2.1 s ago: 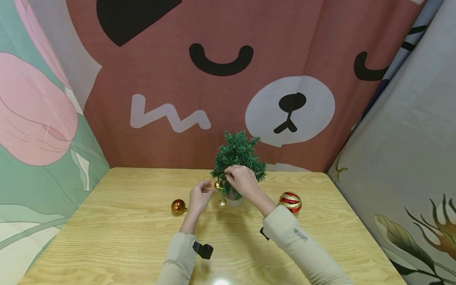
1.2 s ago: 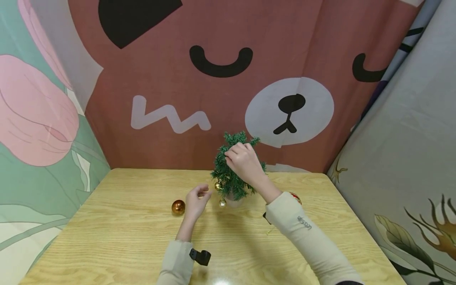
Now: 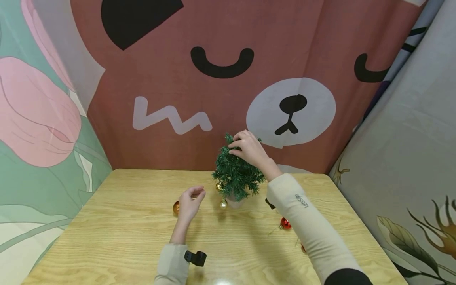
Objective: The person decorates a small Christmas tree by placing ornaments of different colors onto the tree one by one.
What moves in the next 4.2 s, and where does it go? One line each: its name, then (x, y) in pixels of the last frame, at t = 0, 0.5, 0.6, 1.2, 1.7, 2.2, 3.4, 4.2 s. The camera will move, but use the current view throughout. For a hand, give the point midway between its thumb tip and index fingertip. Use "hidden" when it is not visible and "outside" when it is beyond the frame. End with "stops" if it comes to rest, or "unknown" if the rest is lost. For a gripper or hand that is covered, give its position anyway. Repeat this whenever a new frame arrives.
shiny copper-orange ball ornament: (177, 208) (177, 208) (177, 208) (177, 208) (177, 208) (177, 208) (180, 208) (184, 199)
left hand: (206, 190) (201, 190) (199, 190) (193, 192) (187, 196) (182, 199) (181, 205) (184, 197)

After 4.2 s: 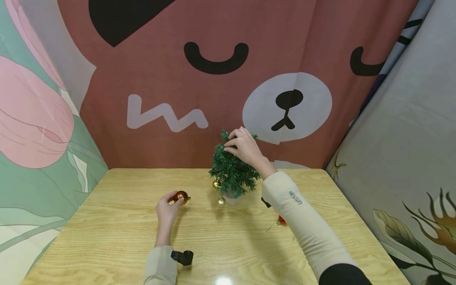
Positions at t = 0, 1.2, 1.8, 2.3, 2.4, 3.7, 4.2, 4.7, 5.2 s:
shiny copper-orange ball ornament: (181, 198) (192, 177) (198, 169) (202, 164) (202, 162) (205, 153) stops
left hand: (181, 195) (192, 175) (198, 168) (202, 162) (202, 161) (203, 151) stops
right hand: (227, 149) (226, 149) (226, 149) (226, 149) (226, 149) (223, 144) (221, 141) (216, 145) (216, 151)

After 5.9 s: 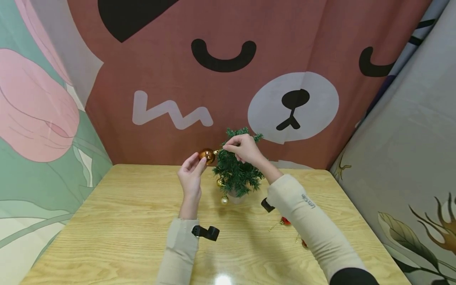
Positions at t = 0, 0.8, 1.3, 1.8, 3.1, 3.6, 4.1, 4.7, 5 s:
shiny copper-orange ball ornament: (207, 157) (211, 156) (212, 154) (212, 154) (213, 161) (220, 164) stops
left hand: (204, 156) (209, 155) (210, 152) (210, 153) (211, 159) (211, 160) (211, 162) (213, 165) (220, 169)
right hand: (225, 148) (221, 139) (222, 139) (224, 139) (225, 142) (225, 142) (225, 142) (235, 143) (240, 145)

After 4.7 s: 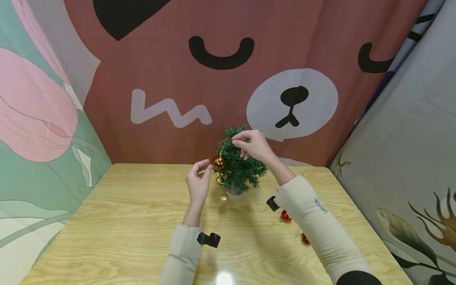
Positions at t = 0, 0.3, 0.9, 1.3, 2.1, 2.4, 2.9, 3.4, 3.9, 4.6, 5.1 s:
left hand: (212, 163) (218, 167) (232, 179) (240, 187) (245, 189) stops
right hand: (234, 141) (239, 143) (251, 151) (261, 158) (280, 183) (285, 196) (292, 212) (302, 223) (308, 229) (311, 236) (308, 238)

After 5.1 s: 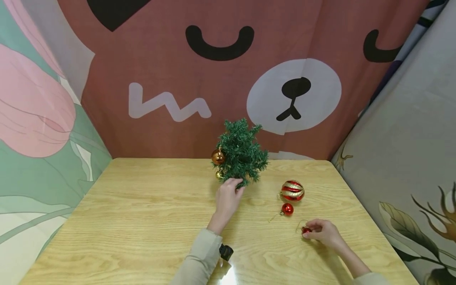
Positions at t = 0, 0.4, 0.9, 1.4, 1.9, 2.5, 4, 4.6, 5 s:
small dark red ball ornament: (307, 231) (308, 232) (303, 229) (296, 223) (287, 217) (276, 207) (260, 189) (256, 186) (256, 185)
right hand: (308, 233) (308, 233) (304, 230) (296, 223) (288, 217) (277, 207) (261, 189) (258, 186) (256, 184)

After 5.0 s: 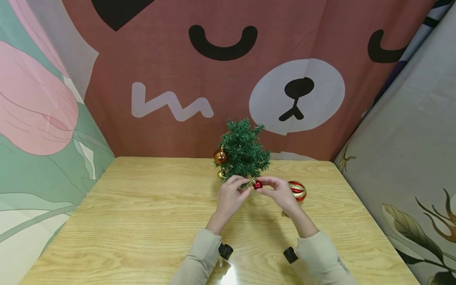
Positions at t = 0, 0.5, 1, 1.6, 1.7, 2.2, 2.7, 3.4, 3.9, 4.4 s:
small dark red ball ornament: (258, 185) (259, 185) (260, 185) (261, 191) (262, 191) (261, 192) (261, 193) (261, 192) (257, 191) (253, 193)
right hand: (258, 184) (259, 185) (261, 185) (262, 190) (262, 190) (262, 191) (261, 192) (261, 192) (258, 190) (255, 193)

